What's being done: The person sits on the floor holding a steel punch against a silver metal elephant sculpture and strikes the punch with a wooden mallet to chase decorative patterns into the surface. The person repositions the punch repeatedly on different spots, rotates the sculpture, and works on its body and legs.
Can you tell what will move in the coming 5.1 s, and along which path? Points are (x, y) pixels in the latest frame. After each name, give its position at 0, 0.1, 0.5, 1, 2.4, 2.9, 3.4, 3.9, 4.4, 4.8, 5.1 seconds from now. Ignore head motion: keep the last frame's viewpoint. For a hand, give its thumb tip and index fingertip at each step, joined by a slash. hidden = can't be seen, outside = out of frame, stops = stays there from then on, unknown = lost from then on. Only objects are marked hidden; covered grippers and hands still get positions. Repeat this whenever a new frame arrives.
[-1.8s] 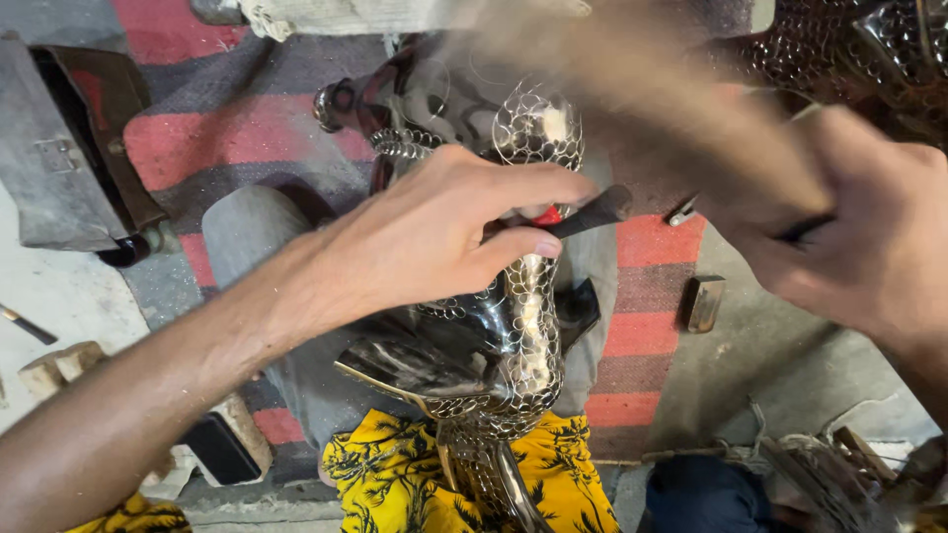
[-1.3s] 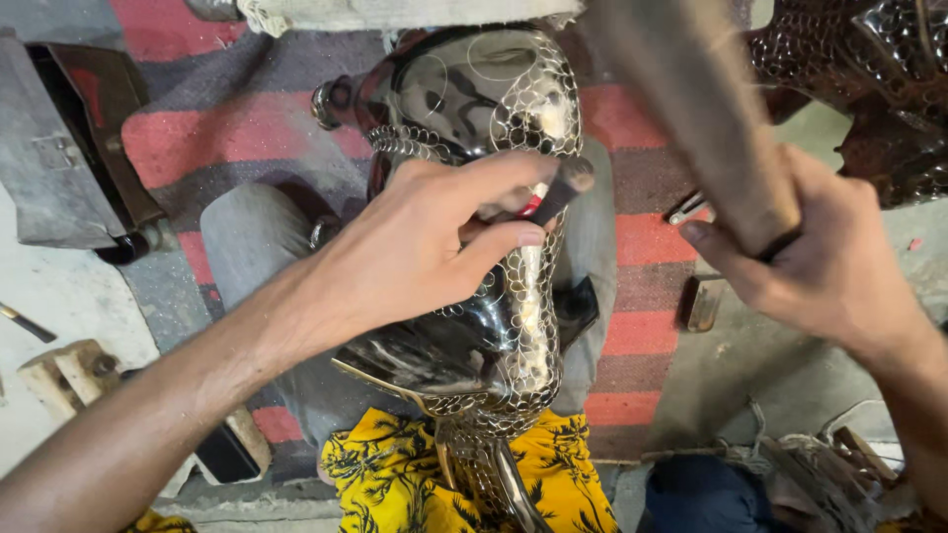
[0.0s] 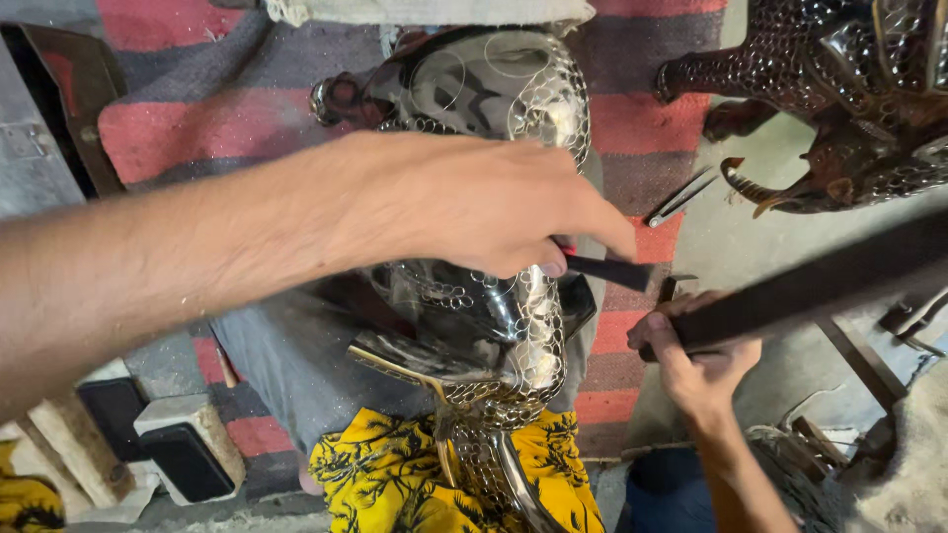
steel punch: (604, 271) (603, 279) (602, 297) (598, 281) (465, 217) (469, 208) (580, 283) (584, 306) (572, 260) (500, 212) (478, 207)
wooden mallet stick: (815, 289) (812, 319) (822, 376) (819, 321) (481, 158) (502, 107) (816, 268) (706, 338) (849, 200) (759, 65) (470, 92)
left hand: (549, 270)/(628, 249) (546, 275)/(631, 265) (542, 284)/(625, 295) (530, 259)/(618, 267) (486, 252)/(489, 224) (488, 252)/(493, 208) (534, 283)/(616, 266) (521, 283)/(609, 299) (529, 270)/(590, 239) (493, 250)/(502, 189) (483, 250)/(484, 208)
right hand: (656, 311)/(678, 319) (657, 310)/(679, 321) (683, 308)/(706, 325) (665, 297)/(678, 304) (649, 159)/(636, 82) (700, 199)/(720, 132) (667, 310)/(679, 314) (665, 305)/(671, 318) (698, 271)/(723, 276) (693, 171)/(718, 96) (670, 172)/(648, 116)

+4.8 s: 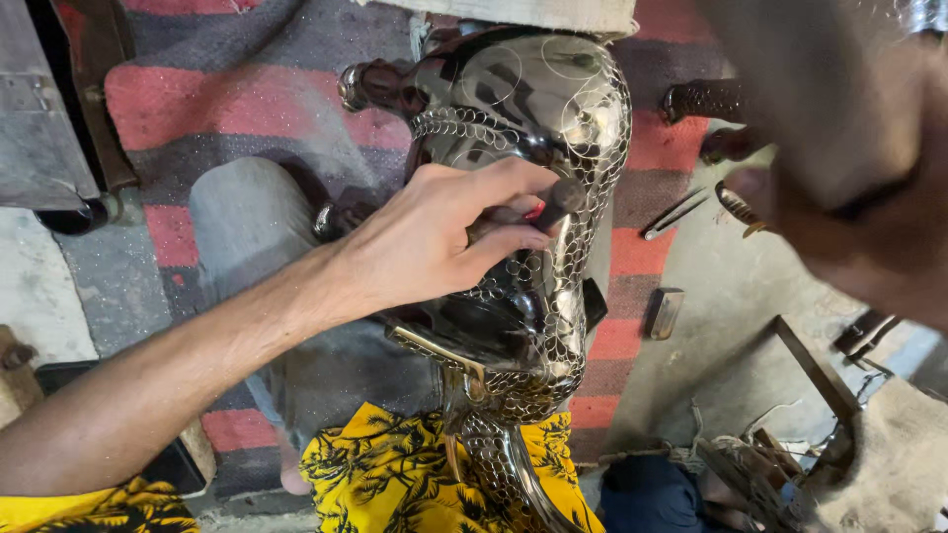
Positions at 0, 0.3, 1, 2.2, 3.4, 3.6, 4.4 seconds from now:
steel punch: (551, 206) (524, 201) (615, 230) (610, 295) (581, 239) (568, 228) (501, 213)
wooden mallet stick: (807, 89) (529, 88) (860, 175) (686, 333) (864, 144) (903, 149) (501, 156)
left hand: (541, 242)/(556, 184) (525, 243)/(529, 202) (574, 253)/(632, 208) (557, 270)/(635, 288) (549, 257)/(584, 214) (544, 254)/(585, 198) (507, 255)/(511, 215)
right hand: (736, 181)/(764, 114) (715, 180)/(704, 126) (721, 289)/(738, 284) (668, 306)/(709, 311) (716, 230)/(747, 235) (766, 193)/(776, 211) (669, 175)/(661, 116)

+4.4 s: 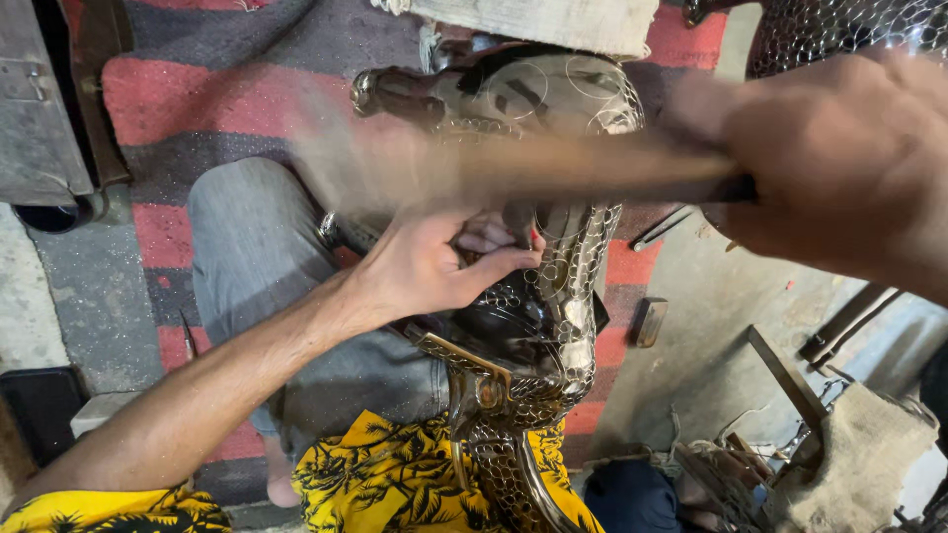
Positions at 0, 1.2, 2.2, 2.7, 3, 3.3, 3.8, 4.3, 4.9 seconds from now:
silver metal elephant sculpture: (526, 284) (526, 284) (526, 284) (526, 284) (526, 284) (526, 284) (526, 284) (553, 357) (477, 292)
steel punch: (521, 222) (597, 232) (605, 239) (592, 234) (575, 230) (566, 236) outside outside outside
wooden mallet stick: (526, 167) (901, 195) (755, 220) (841, 137) (715, 132) (620, 190) (652, 266) (615, 285) (631, 261)
left hand: (526, 264)/(530, 225) (572, 262)/(601, 200) (582, 270)/(636, 225) (568, 264)/(594, 209) (555, 265)/(566, 219) (560, 258)/(574, 212) outside outside outside
right hand: (687, 191)/(683, 136) (783, 239)/(786, 264) (673, 302)/(699, 298) (756, 243)/(777, 228) (732, 231)/(756, 194) (726, 255)/(756, 213) (612, 325)/(622, 302) (611, 308)/(624, 295) (656, 158)/(575, 184)

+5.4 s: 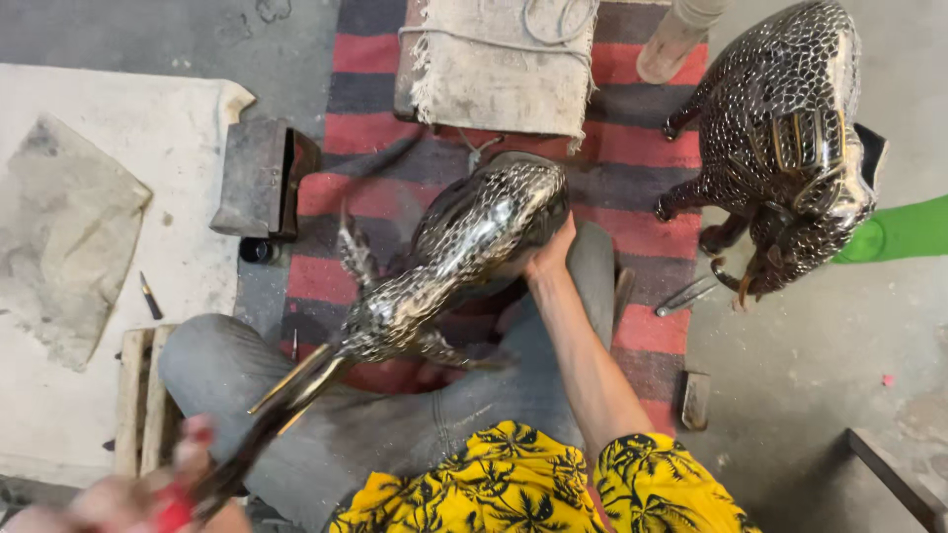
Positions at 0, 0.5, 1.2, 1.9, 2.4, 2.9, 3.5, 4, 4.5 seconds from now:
silver metal elephant sculpture: (456, 266) (476, 273) (478, 310) (515, 285) (591, 242) stops
steel punch: (136, 496) (67, 497) (155, 438) (226, 390) (492, 293) (644, 314) (654, 364) (653, 357) (589, 319)
wooden mallet stick: (622, 293) (622, 293) (622, 293) (622, 293) (622, 293) (625, 347) (744, 409) (731, 393) (695, 302)
left hand: (70, 484)/(112, 478) (61, 485)/(106, 473) (153, 499)/(172, 498) (267, 348)/(252, 386) (491, 301)/(490, 287) (622, 337)/(655, 308) (623, 359)/(654, 355) (594, 340)/(660, 342) (589, 341)/(586, 311)
right hand: (571, 168)/(529, 142) (654, 175)/(593, 156) (648, 214)/(611, 226) (697, 240)/(655, 223) (620, 327)/(640, 313) (605, 329)/(629, 309) (662, 424)/(677, 420) (721, 413)/(735, 408) (739, 373)/(759, 368)

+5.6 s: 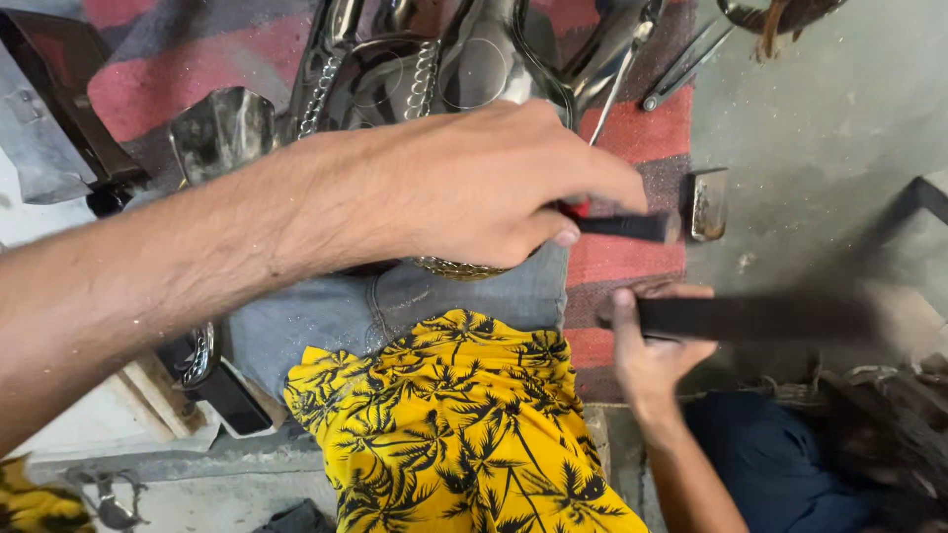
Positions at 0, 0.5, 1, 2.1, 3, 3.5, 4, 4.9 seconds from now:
steel punch: (619, 227) (617, 258) (610, 252) (494, 186) (471, 200) (524, 187) (591, 210) (593, 274)
wooden mallet stick: (770, 318) (758, 284) (760, 268) (629, 56) (665, 47) (628, 107) (850, 129) (664, 277)
left hand: (559, 238)/(634, 210) (551, 232)/(637, 245) (532, 233)/(631, 235) (501, 227)/(487, 178) (497, 220)/(478, 188) (526, 217)/(524, 161) (554, 236)/(602, 182) (527, 250)/(609, 253)
right hand: (619, 286)/(641, 297) (656, 257)/(676, 265) (661, 275)/(689, 268) (722, 133)/(754, 91) (709, 143)/(723, 120) (733, 150)/(765, 104) (705, 217)/(744, 224) (624, 277)/(645, 273)

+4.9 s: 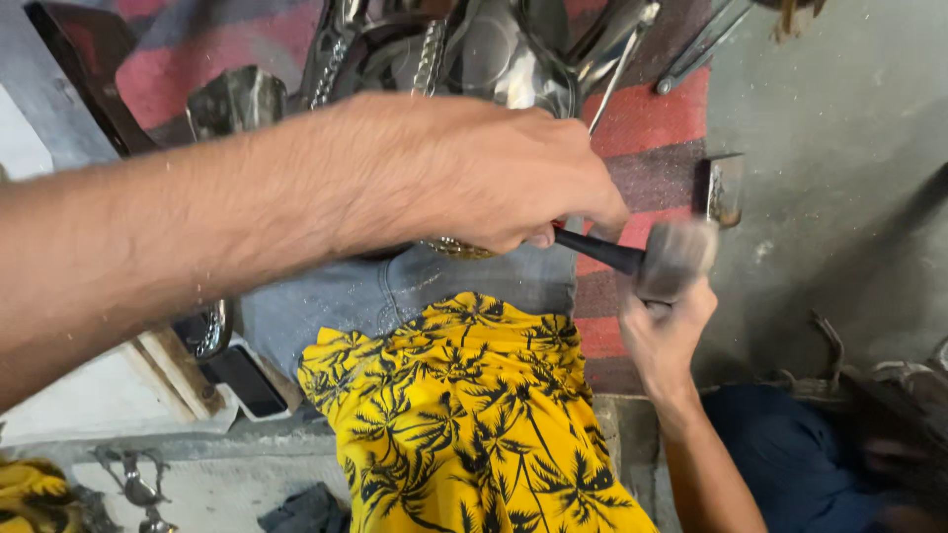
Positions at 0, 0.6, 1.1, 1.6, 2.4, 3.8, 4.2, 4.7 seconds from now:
steel punch: (597, 249) (595, 239) (589, 248) (578, 223) (506, 186) (486, 178) (506, 175) (540, 199)
wooden mallet stick: (674, 262) (756, 214) (762, 275) (843, 261) (885, 82) (876, 48) (668, 73) (663, 162)
left hand: (531, 225)/(613, 228) (539, 241)/(619, 213) (529, 248)/(599, 233) (523, 218)/(588, 200) (489, 218)/(492, 159) (491, 211)/(482, 161) (505, 214)/(494, 167) (518, 228)/(541, 175)
right hand: (633, 261)/(654, 257) (638, 253)/(650, 258) (655, 260)/(677, 266) (713, 240)/(748, 245) (732, 130)/(750, 150) (701, 147)/(714, 109) (737, 167)/(783, 115) (729, 193)/(780, 189)

